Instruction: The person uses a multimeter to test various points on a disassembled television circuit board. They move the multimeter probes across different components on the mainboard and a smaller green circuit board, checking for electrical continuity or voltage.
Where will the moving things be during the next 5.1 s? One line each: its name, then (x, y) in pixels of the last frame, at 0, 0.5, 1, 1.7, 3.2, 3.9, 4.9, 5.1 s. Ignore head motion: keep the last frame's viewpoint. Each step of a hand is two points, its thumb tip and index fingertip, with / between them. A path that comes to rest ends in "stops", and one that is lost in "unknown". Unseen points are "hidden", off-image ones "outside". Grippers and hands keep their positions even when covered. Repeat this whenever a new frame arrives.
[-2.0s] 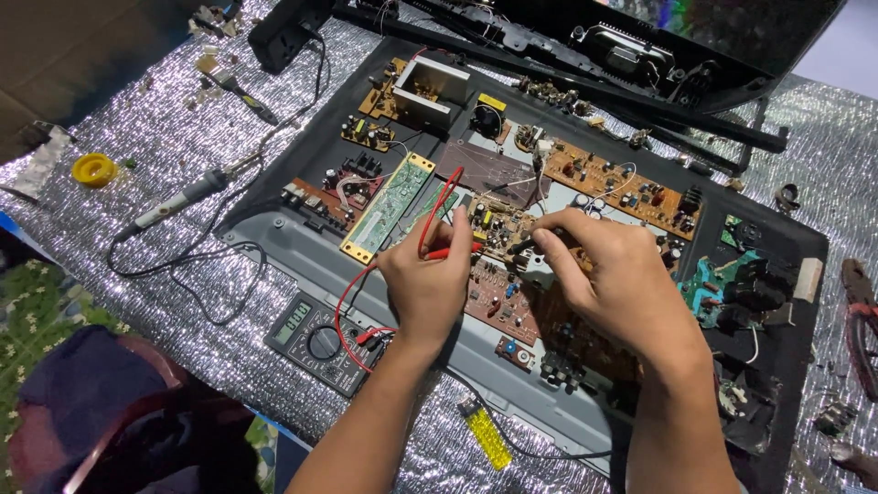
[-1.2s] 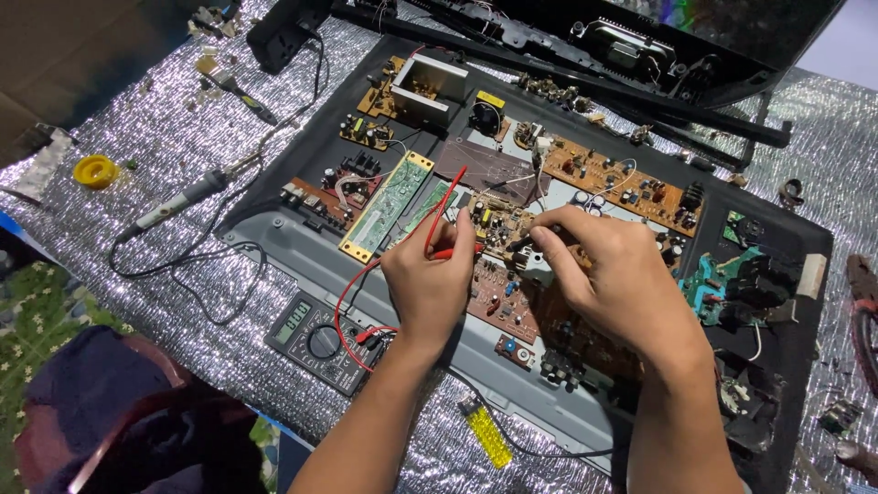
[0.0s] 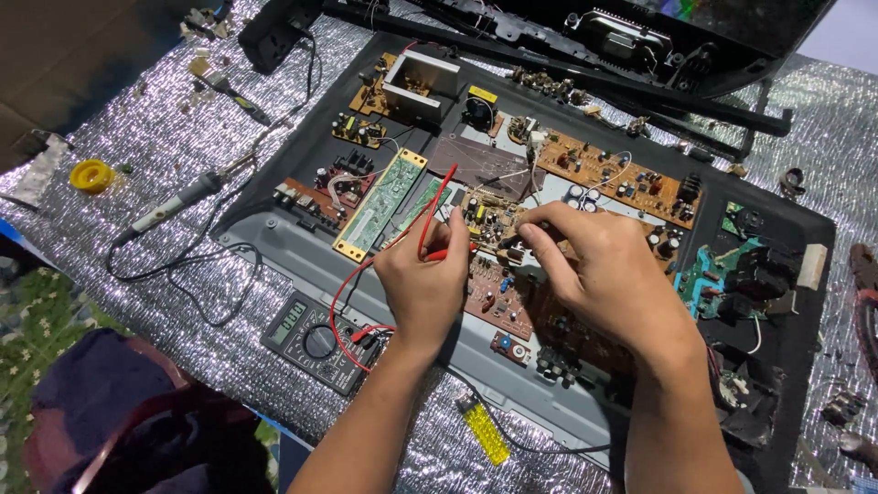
red multimeter probe: (438, 255) (438, 254) (438, 254) (440, 256) (463, 254) (468, 252) (477, 244) (477, 244)
black multimeter probe: (514, 239) (516, 237) (516, 238) (523, 234) (528, 234) (526, 234) (527, 224) (527, 225)
left hand: (458, 217)/(459, 255) (457, 215)/(461, 254) (457, 217)/(458, 257) (462, 217)/(465, 254) (483, 214)/(481, 257) (485, 214)/(488, 247) (492, 206)/(484, 243) (492, 204)/(484, 240)
right hand: (524, 235)/(518, 229) (524, 235)/(521, 231) (526, 235)/(523, 228) (534, 231)/(529, 228) (536, 230)/(535, 227) (534, 230)/(534, 227) (538, 220)/(536, 216) (540, 220)/(537, 215)

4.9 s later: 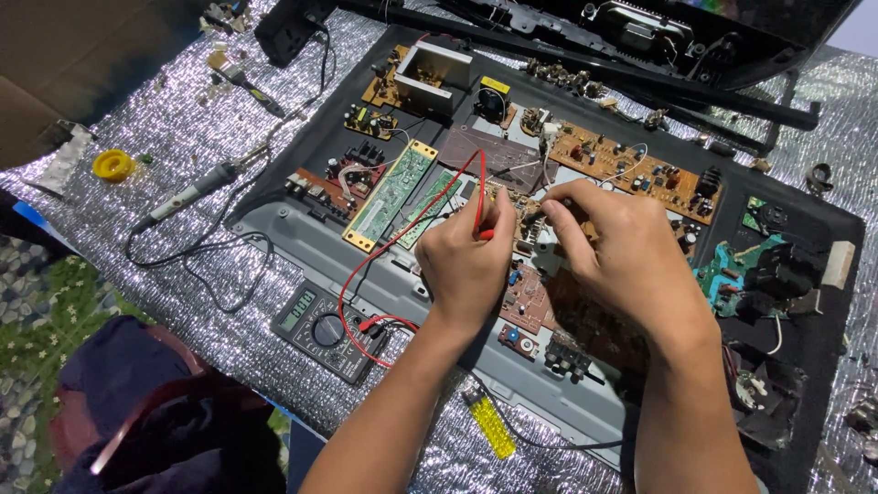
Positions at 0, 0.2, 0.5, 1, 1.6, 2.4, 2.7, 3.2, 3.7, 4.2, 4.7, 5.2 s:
red multimeter probe: (486, 235) (486, 234) (487, 233) (489, 237) (491, 246) (494, 216) (497, 198) (503, 196) (481, 188) stops
black multimeter probe: (538, 214) (538, 215) (537, 213) (538, 212) (540, 210) (542, 206) (544, 204) (552, 207) (557, 206) (552, 207) stops
left hand: (502, 196)/(494, 233) (502, 194)/(493, 230) (500, 194)/(494, 231) (504, 196)/(497, 234) (510, 202)/(510, 238) (507, 181)/(498, 221) (514, 169)/(506, 205) (517, 170)/(507, 208) (497, 165)/(491, 202) stops
right hand: (549, 211)/(547, 206) (551, 210)/(548, 205) (550, 209)/(548, 205) (550, 209)/(547, 206) (550, 210)/(549, 204) (553, 205)/(550, 201) (556, 205)/(551, 198) (567, 200)/(563, 198) (568, 199)/(563, 194) (567, 200)/(557, 194) stops

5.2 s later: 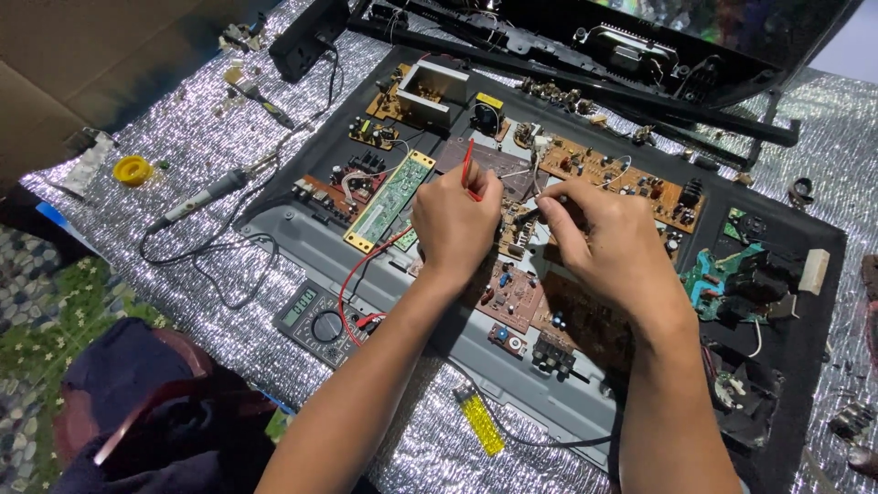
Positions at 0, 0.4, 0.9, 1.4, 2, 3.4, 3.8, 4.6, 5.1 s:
left hand: (486, 177)/(479, 208) (485, 176)/(482, 208) (484, 177)/(487, 209) (484, 178)/(483, 211) (491, 167)/(487, 202) (492, 171)/(488, 204) (494, 170)/(494, 205) (494, 172)/(488, 207) (495, 178)/(499, 212)

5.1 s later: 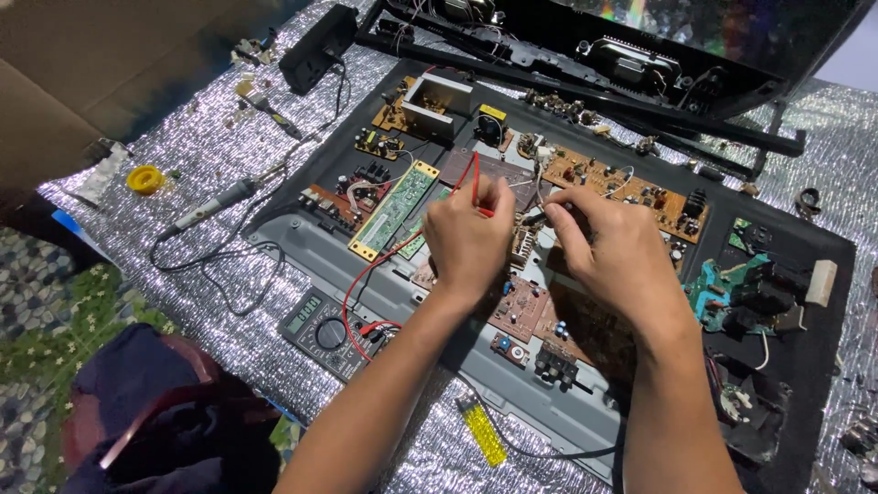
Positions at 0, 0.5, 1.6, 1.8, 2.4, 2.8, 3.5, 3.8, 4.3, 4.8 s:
red multimeter probe: (486, 211) (487, 219) (465, 224) (468, 224) (484, 222) (478, 221) (437, 216) (436, 215) (461, 213) (464, 212)
black multimeter probe: (539, 214) (540, 216) (527, 219) (530, 220) (530, 219) (527, 219) (520, 210) stops
left hand: (497, 188)/(502, 221) (493, 196)/(498, 226) (473, 193)/(467, 228) (477, 195)/(469, 231) (493, 196)/(484, 232) (491, 192)/(487, 228) (462, 189)/(462, 220) (461, 188)/(456, 225) (483, 183)/(477, 219) (481, 183)/(479, 219)
right hand: (551, 213)/(550, 208) (551, 213)/(550, 211) (547, 215)/(544, 213) (551, 215)/(548, 213) (548, 216)/(545, 213) (542, 213)/(540, 218) (531, 211)/(525, 204) stops

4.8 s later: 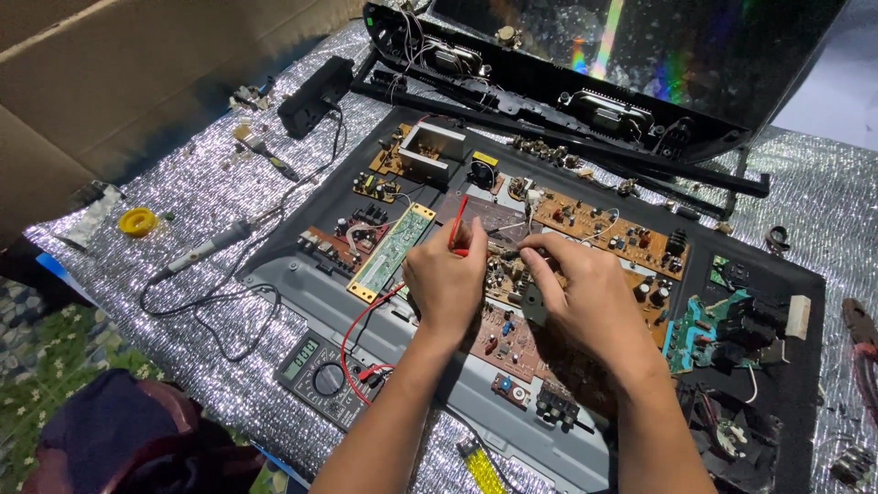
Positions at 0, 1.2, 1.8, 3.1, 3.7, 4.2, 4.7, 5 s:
red multimeter probe: (461, 252) (469, 256) (477, 255) (482, 258) (481, 258) (479, 259) (472, 263) (474, 264)
left hand: (477, 225)/(476, 259) (486, 227)/(477, 259) (494, 226)/(487, 257) (501, 228)/(492, 262) (497, 229)/(488, 263) (499, 233)/(489, 264) stops
right hand: (526, 255)/(515, 246) (528, 254)/(516, 245) (536, 252)/(526, 246) (538, 251)/(533, 248) (542, 248)/(535, 245) (542, 251)/(536, 246) (538, 249)/(528, 247) (535, 254)/(526, 248)

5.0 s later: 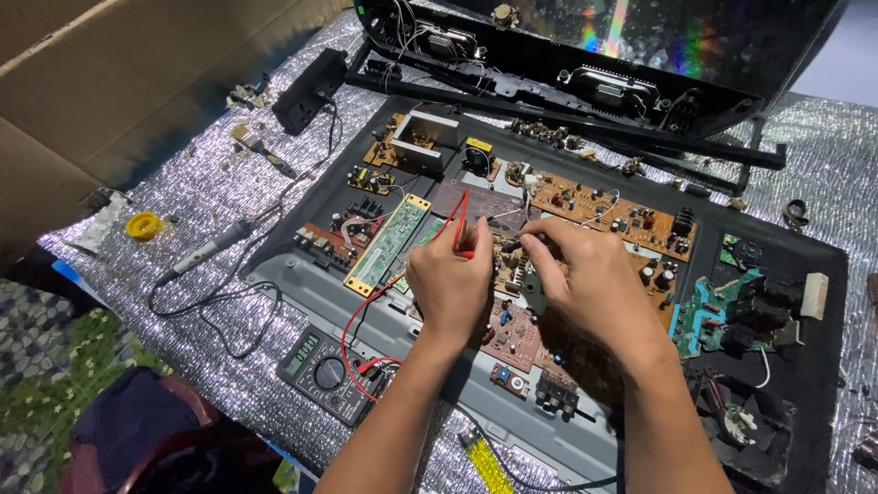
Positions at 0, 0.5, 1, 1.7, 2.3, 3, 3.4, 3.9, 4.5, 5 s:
red multimeter probe: (466, 254) (467, 258) (467, 259) (448, 251) (463, 245) (442, 238) (412, 245) (414, 247) (426, 254) (419, 253)
black multimeter probe: (514, 243) (513, 243) (514, 242) (512, 241) (508, 243) (512, 240) (500, 240) (483, 249) (501, 249) (505, 259)
left hand: (484, 225)/(475, 256) (483, 227)/(474, 261) (485, 228)/(474, 261) (468, 217)/(466, 256) (477, 215)/(470, 248) (455, 203)/(464, 236) (430, 214)/(430, 247) (436, 221)/(428, 251) (445, 229)/(442, 258) (439, 229)/(440, 255)
right hand: (525, 241)/(517, 235) (526, 240)/(515, 236) (524, 239)/(516, 235) (523, 239)/(512, 233) (521, 242)/(510, 233) (524, 238)/(514, 232) (514, 240)/(504, 233) (496, 248)/(485, 240) (514, 245)/(506, 240) (518, 253)/(509, 247)

